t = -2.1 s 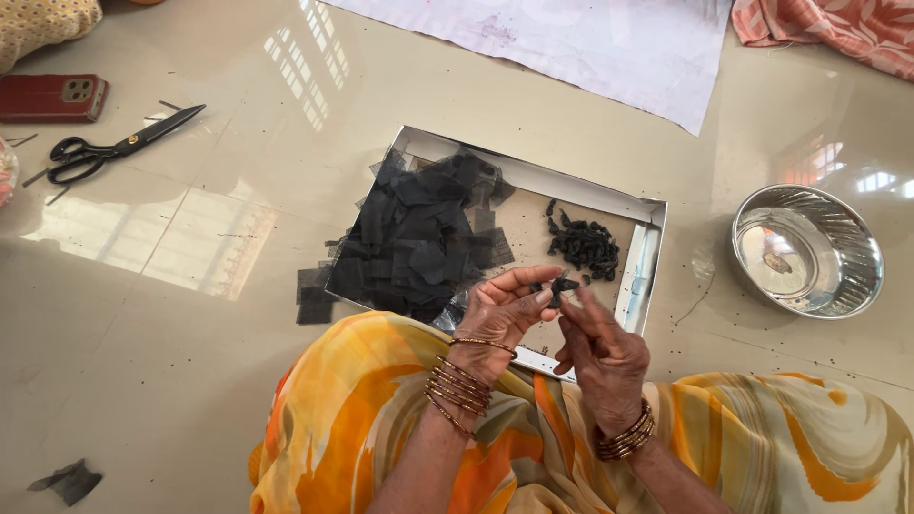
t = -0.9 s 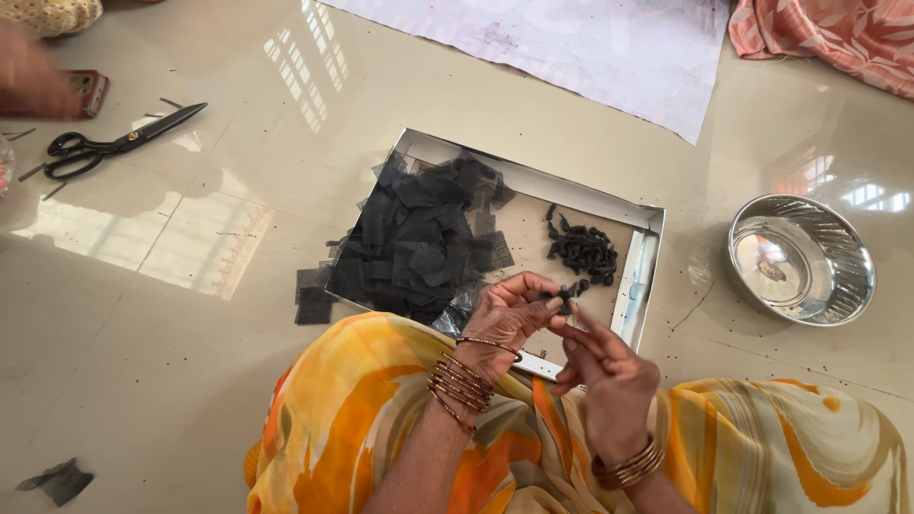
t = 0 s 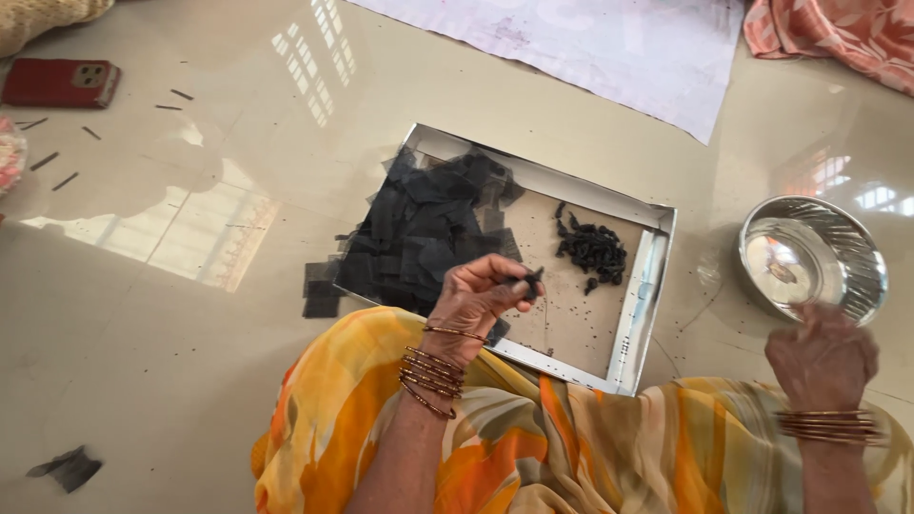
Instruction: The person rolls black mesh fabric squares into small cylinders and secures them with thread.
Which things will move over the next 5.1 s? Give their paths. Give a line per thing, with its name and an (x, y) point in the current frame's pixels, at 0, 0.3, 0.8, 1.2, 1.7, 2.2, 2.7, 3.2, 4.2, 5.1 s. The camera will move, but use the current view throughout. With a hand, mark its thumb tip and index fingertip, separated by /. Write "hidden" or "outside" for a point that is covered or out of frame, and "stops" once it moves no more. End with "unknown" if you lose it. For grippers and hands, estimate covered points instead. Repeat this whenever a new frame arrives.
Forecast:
bundle of tied black mesh rolls: (530, 283) (551, 294) (558, 309) (575, 316) (574, 331) (519, 287) (500, 286) (518, 296) (510, 289) (516, 295)
small black mesh roll: (590, 286) (590, 286) (590, 286) (590, 286) (590, 286) (590, 286) (579, 291) (568, 296) (544, 298) (544, 309)
thin dark thread: hidden hidden (661, 347) (664, 351) (668, 356) (662, 342) (541, 331) (557, 349) hidden (542, 328)
left hand: (519, 284)/(519, 272) (542, 297)/(545, 288) (552, 308)/(553, 301) (566, 317)/(573, 304) (568, 330)/(572, 323) (529, 301)/(521, 289) (511, 292)/(510, 289) (542, 308)/(537, 299) (539, 294)/(533, 293) (545, 302)/(541, 299)
right hand: (732, 323)/(723, 299) (562, 341)/(558, 337) (600, 291)/(582, 297) (596, 284)/(582, 291) (586, 293)/(575, 302) (691, 306)/(673, 309) (592, 294)/(582, 288) (583, 298)/(580, 293) (555, 304)/(555, 292) (559, 317)/(556, 313)

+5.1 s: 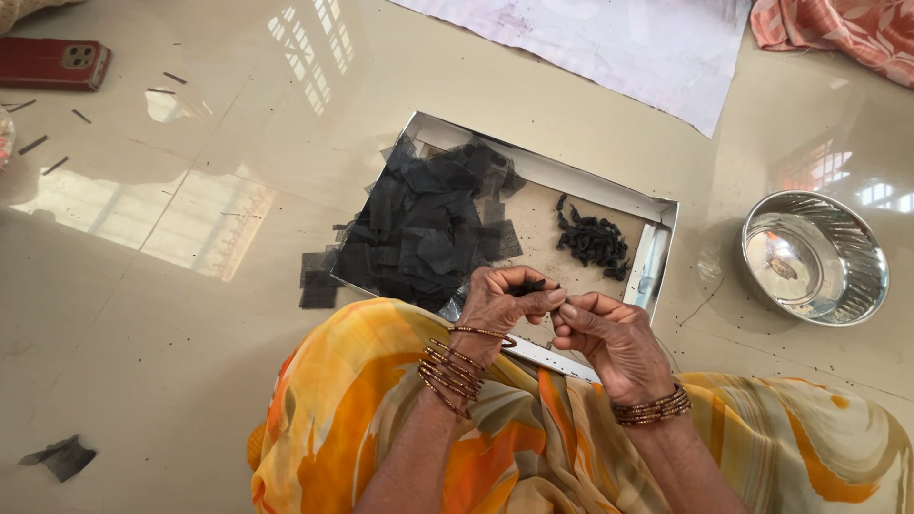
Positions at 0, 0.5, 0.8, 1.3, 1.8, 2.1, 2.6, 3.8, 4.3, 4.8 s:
bundle of tied black mesh rolls: (528, 287) (524, 288) (515, 283) (514, 283) (534, 301) (558, 323) (544, 293) (547, 302) (501, 262) (527, 280)
small black mesh roll: (557, 301) (549, 308) (541, 299) (538, 297) hidden hidden hidden hidden hidden hidden
thin dark thread: (554, 320) (561, 346) (551, 301) (554, 286) (557, 297) (559, 303) (591, 281) hidden (582, 279) (551, 319)
left hand: (558, 294)/(554, 291) (551, 296)/(546, 293) (539, 289)/(533, 287) (529, 283)/(525, 283) (556, 306)/(552, 302) (567, 327)/(565, 321) (567, 295)/(568, 294) (553, 309)/(556, 300) (520, 265)/(517, 259) (537, 284)/(535, 277)
right hand: (571, 310)/(568, 305) (558, 307)/(541, 269) (574, 304)/(563, 313) (592, 290)/(576, 291) (559, 323)/(545, 335) (577, 291)/(566, 297) (636, 292)/(618, 270) (610, 346)/(575, 308) (667, 299)/(664, 291) (647, 302)/(647, 276)

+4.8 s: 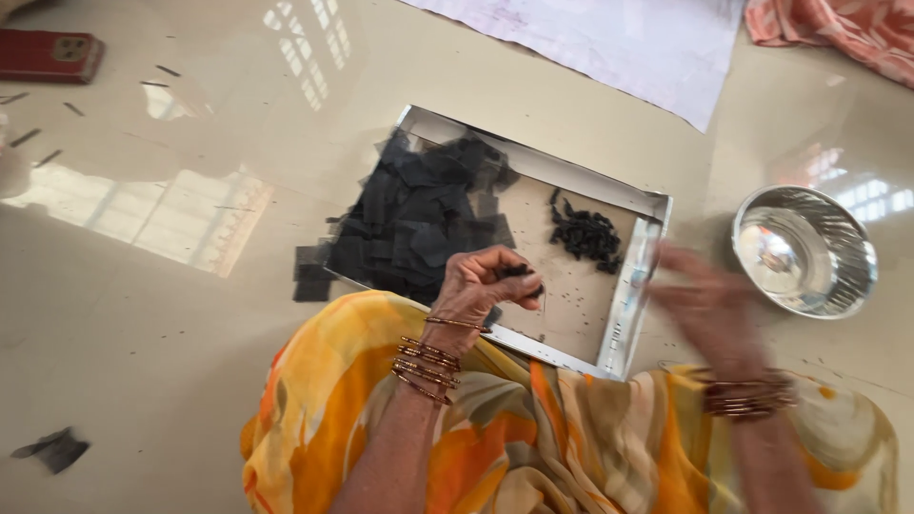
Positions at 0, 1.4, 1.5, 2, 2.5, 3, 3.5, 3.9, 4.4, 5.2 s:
bundle of tied black mesh rolls: (520, 276) (535, 293) (536, 298) (528, 275) (531, 296) (500, 276) (496, 281) (528, 287) (532, 284) (532, 276)
small black mesh roll: hidden hidden hidden (607, 264) (607, 264) (607, 264) (608, 260) (596, 252) (586, 266) (575, 268)
thin dark thread: (544, 314) hidden hidden (558, 284) (581, 305) (582, 308) hidden hidden hidden hidden
left hand: (530, 279)/(527, 273) (537, 299)/(539, 284) (540, 306)/(545, 292) (535, 275)/(535, 270) (541, 294)/(541, 294) (502, 269)/(514, 265) (528, 290)/(522, 287) (557, 294)/(549, 294) (565, 283)/(563, 279) (564, 274)/(560, 267)
right hand: (640, 297)/(639, 272) (579, 310)/(546, 268) (583, 316)/(542, 273) (600, 293)/(583, 273) (636, 291)/(627, 290) (677, 285)/(675, 277) (607, 268)/(607, 259) (601, 254)/(601, 248) (598, 270)/(596, 263) (591, 282)/(588, 271)

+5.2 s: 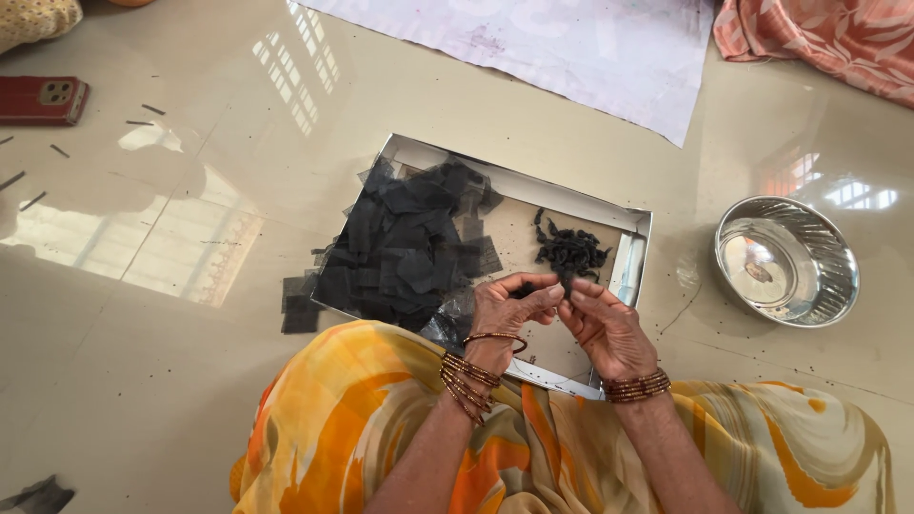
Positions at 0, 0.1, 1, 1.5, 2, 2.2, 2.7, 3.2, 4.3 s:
bundle of tied black mesh rolls: (524, 291) (526, 290) (537, 306) (521, 292) (522, 290) (526, 291) (528, 298) (513, 285) (505, 291)
small black mesh roll: (566, 284) (566, 282) (558, 301) (542, 288) (549, 305) (552, 303) (557, 300) (532, 287) (527, 305)
left hand: (556, 289)/(553, 282) (558, 289)/(555, 280) (559, 315)/(550, 311) (550, 296)/(540, 298) (551, 296)/(540, 301) (557, 299)/(547, 303) (559, 302)/(557, 302) (540, 288)/(533, 294) (528, 296)/(522, 295)
right hand: (584, 295)/(581, 284) (584, 296)/(580, 286) (570, 281)/(578, 268) (560, 310)/(558, 299) (552, 320)/(557, 299) (558, 315)/(564, 301) (582, 312)/(577, 315) (527, 325)/(519, 307) (567, 301)/(550, 309)

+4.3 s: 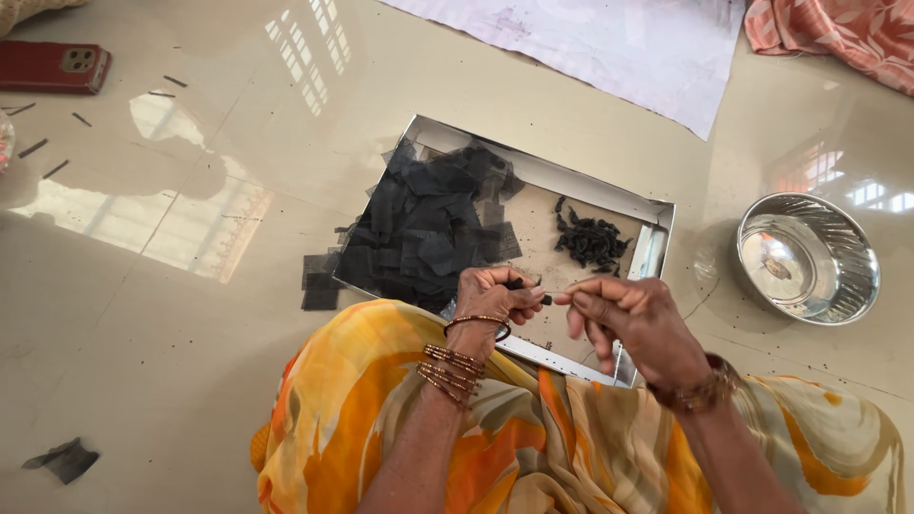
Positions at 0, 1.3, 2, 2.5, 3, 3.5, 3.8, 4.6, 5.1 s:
bundle of tied black mesh rolls: (520, 286) (545, 304) (544, 299) (554, 305) (550, 315) (559, 303) (481, 263) (520, 281) (521, 287)
thin dark thread: (556, 300) (578, 299) hidden hidden hidden hidden (580, 289) (551, 275) (576, 287)
left hand: (543, 291)/(536, 290) (563, 307)/(561, 307) (554, 303)/(552, 295) (557, 311)/(564, 301) (562, 321)/(566, 316) (564, 306)/(565, 298) (485, 259)/(482, 254) (527, 279)/(526, 274) (538, 292)/(536, 286)
right hand: (583, 296)/(565, 303) (609, 287)/(602, 286) (580, 324)/(563, 295) (609, 344)/(572, 300) (604, 333)/(566, 306) (600, 333)/(593, 307) (684, 310)/(690, 306) (617, 278)/(601, 279) (635, 286)/(616, 276)

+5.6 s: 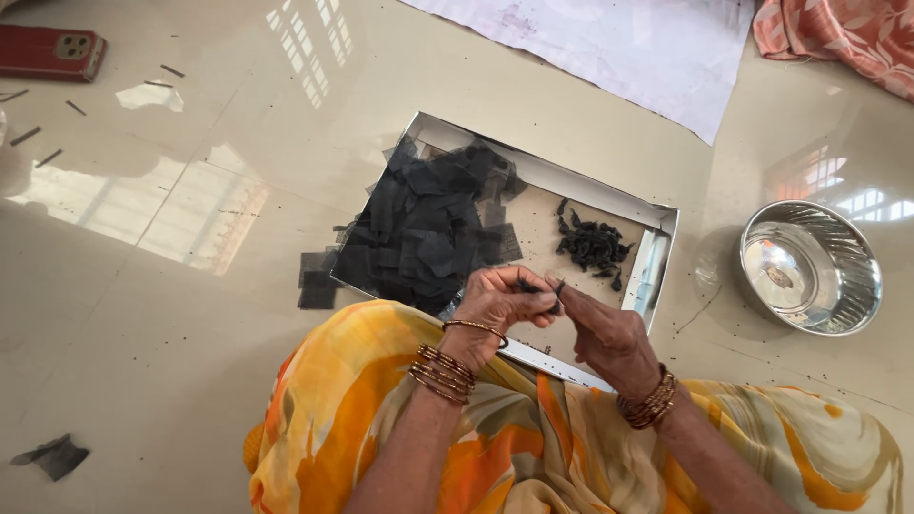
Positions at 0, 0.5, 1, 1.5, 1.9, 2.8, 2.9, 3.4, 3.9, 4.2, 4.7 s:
bundle of tied black mesh rolls: (540, 293) (552, 303) (506, 271) (537, 302) (488, 270) (523, 289) (532, 289) (540, 291) (540, 296) (547, 298) (536, 296)
small black mesh roll: hidden hidden hidden hidden hidden (599, 262) (582, 281) (573, 288) (571, 305) (578, 294) (559, 304)
thin dark thread: (577, 292) (571, 297) (565, 303) (599, 304) hidden hidden hidden hidden hidden hidden (570, 313)
left hand: (549, 293)/(550, 288) (558, 309)/(561, 304) (515, 267)/(517, 265) (542, 301)/(543, 298) (488, 260)/(489, 259) (555, 299)/(547, 296) (562, 296)/(558, 291) (573, 297)/(569, 293) (566, 296)/(562, 295) (574, 298)/(573, 297) (560, 299)/(555, 299)
right hand: (580, 329)/(559, 283) (592, 329)/(577, 296) (636, 317)/(622, 317) (657, 301)/(648, 311) (706, 299)/(692, 300) (606, 266)/(606, 263) (600, 279)/(597, 274) (591, 294)/(589, 288) (578, 307)/(584, 296) (596, 307)/(589, 303) (596, 316)/(583, 321)

